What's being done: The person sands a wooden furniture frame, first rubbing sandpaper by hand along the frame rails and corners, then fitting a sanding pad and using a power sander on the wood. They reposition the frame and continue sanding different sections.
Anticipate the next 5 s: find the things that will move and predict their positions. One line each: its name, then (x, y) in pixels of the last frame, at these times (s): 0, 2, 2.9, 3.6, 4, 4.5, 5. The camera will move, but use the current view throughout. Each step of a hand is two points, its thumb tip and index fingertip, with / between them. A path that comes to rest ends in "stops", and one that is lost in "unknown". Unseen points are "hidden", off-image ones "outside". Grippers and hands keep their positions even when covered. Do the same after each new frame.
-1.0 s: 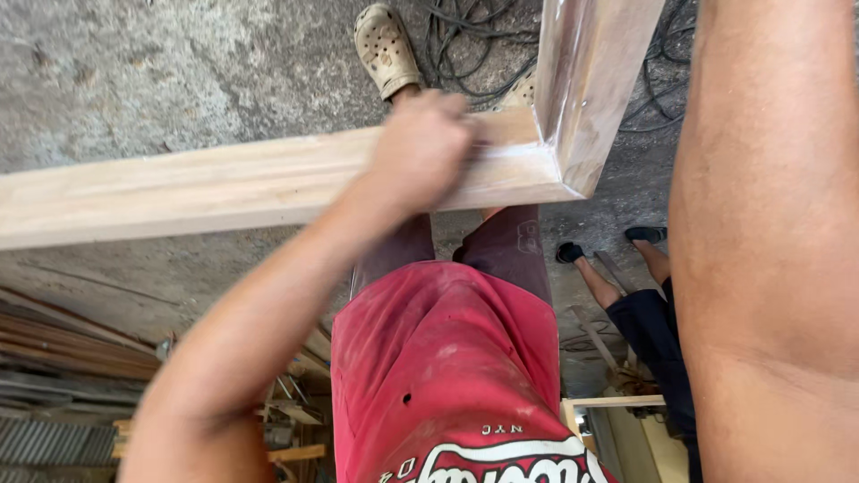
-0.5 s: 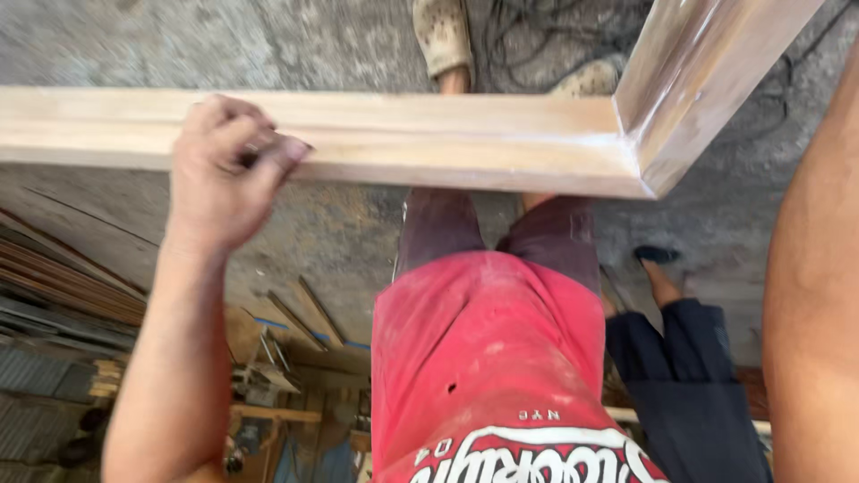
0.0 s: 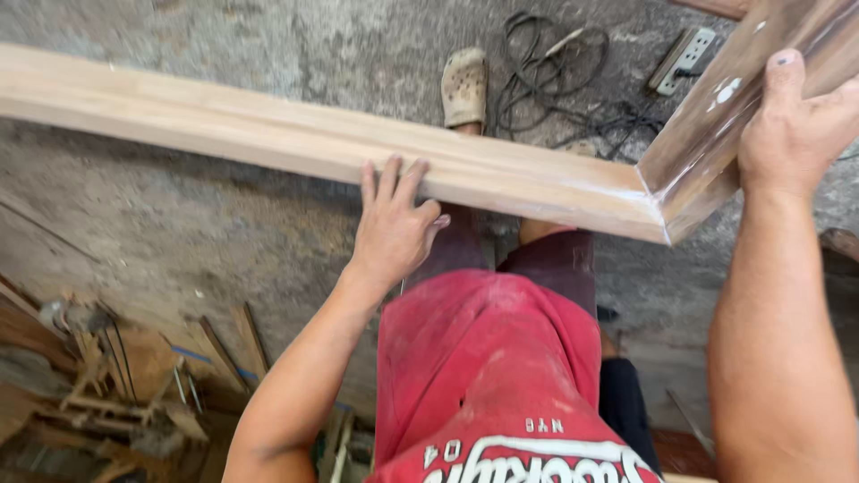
small folded piece of sandpaper: (442, 221) (507, 241) (626, 306) (675, 305) outside outside hidden
left hand: (444, 224)/(429, 217) (505, 251)/(502, 238) (626, 330)/(610, 318) (694, 306)/(684, 308) outside outside unknown

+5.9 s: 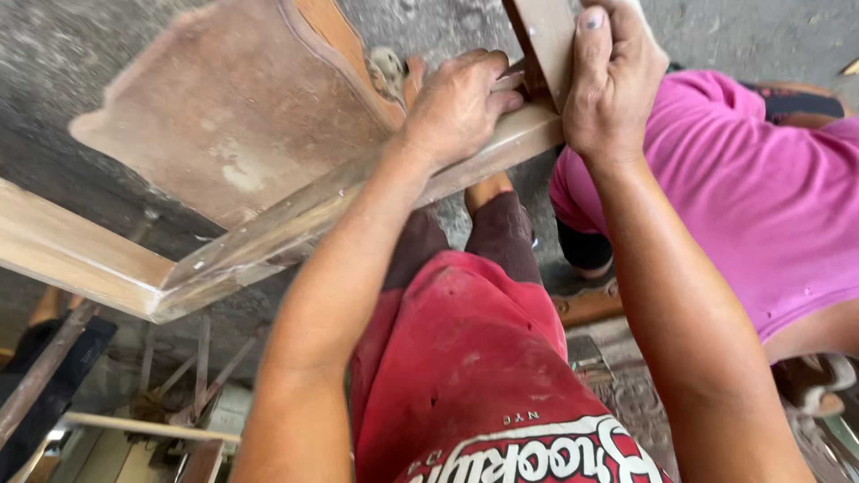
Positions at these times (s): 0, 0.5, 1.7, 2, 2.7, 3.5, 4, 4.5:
small folded piece of sandpaper: (509, 76) (476, 117) (475, 116) (477, 115) (493, 111) (482, 117) (475, 121) (516, 90)
left hand: (507, 102)/(489, 87) (513, 107)/(496, 96) (509, 117)/(492, 110) (521, 95)/(510, 81) (510, 109)/(494, 104) (518, 99)/(504, 91) (500, 112)/(489, 103) (513, 100)/(502, 95)
right hand: (598, 17)/(590, 16) (597, 27)/(588, 47) (600, 45)/(599, 73) (605, 50)/(592, 54) (603, 41)/(594, 54) (606, 39)/(598, 56) (610, 48)/(596, 65) (598, 49)/(600, 75)

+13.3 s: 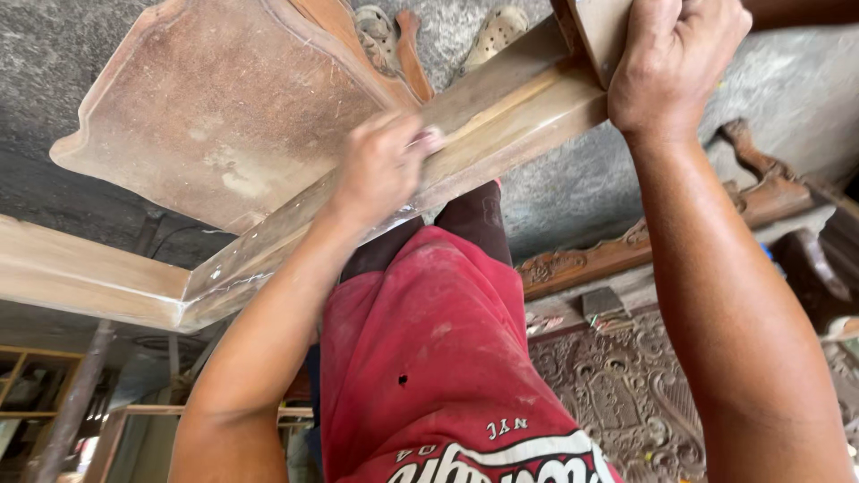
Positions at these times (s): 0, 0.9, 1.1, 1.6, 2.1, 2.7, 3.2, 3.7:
small folded piece of sandpaper: (425, 138) (410, 156) (425, 149) (472, 116) (505, 92) (419, 148) (437, 145) (436, 140)
left hand: (456, 125)/(436, 130) (427, 151)/(399, 158) (434, 143)/(415, 150) (473, 118)/(457, 121) (493, 104)/(473, 105) (429, 146)/(408, 153) (442, 156)/(421, 157) (461, 134)/(445, 137)
right hand: outside/(666, 33) outside/(677, 13) outside/(681, 19) unknown

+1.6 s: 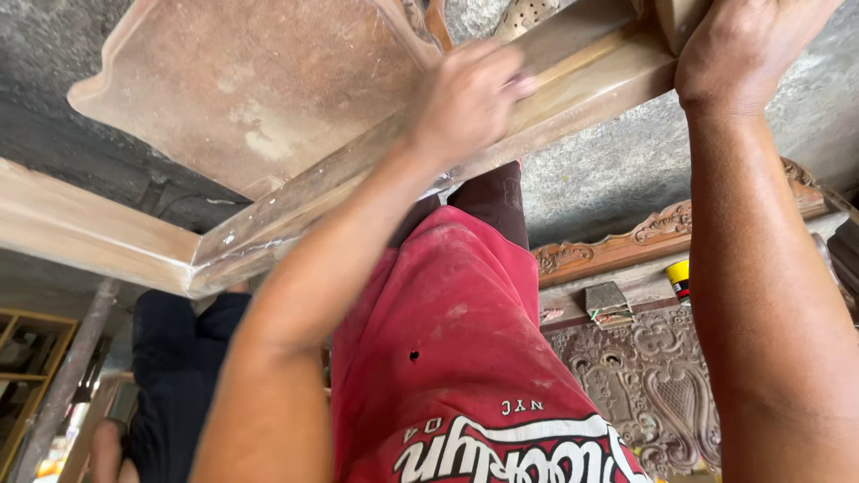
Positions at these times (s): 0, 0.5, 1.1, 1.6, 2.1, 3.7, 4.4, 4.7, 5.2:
small folded piece of sandpaper: (517, 83) (554, 60) (456, 115) (477, 112) (477, 107) hidden hidden hidden (303, 170)
left hand: (517, 85)/(500, 88) (540, 72)/(518, 71) (467, 114)/(443, 120) (481, 124)/(458, 124) (504, 101)/(486, 104) (601, 22)/(602, 15) (593, 26)/(577, 29) (587, 21)/(572, 22) (315, 171)/(305, 178)

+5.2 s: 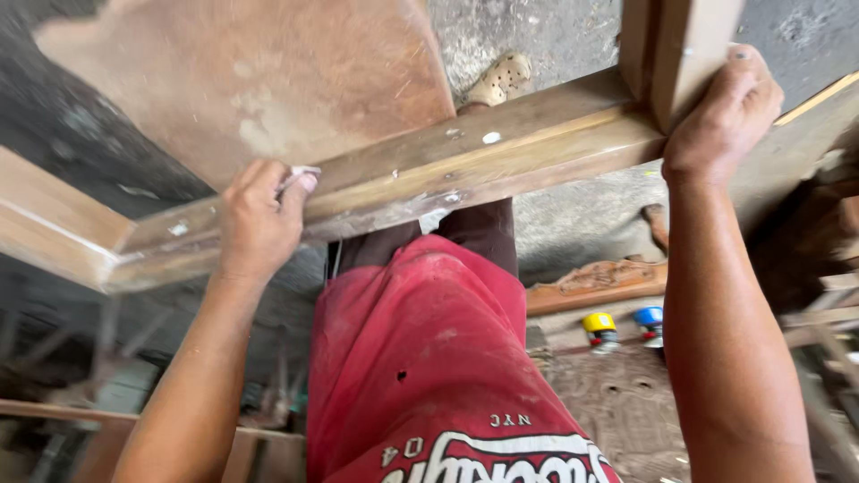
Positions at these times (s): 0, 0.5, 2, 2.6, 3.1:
small folded piece of sandpaper: (301, 174) (302, 202) (649, 181) (723, 72) outside
left hand: (314, 178)/(300, 183) (303, 199)/(300, 208) unknown
right hand: (747, 57)/(707, 76) (776, 94)/(749, 67) (669, 198)/(660, 146) (710, 58)/(699, 25) outside

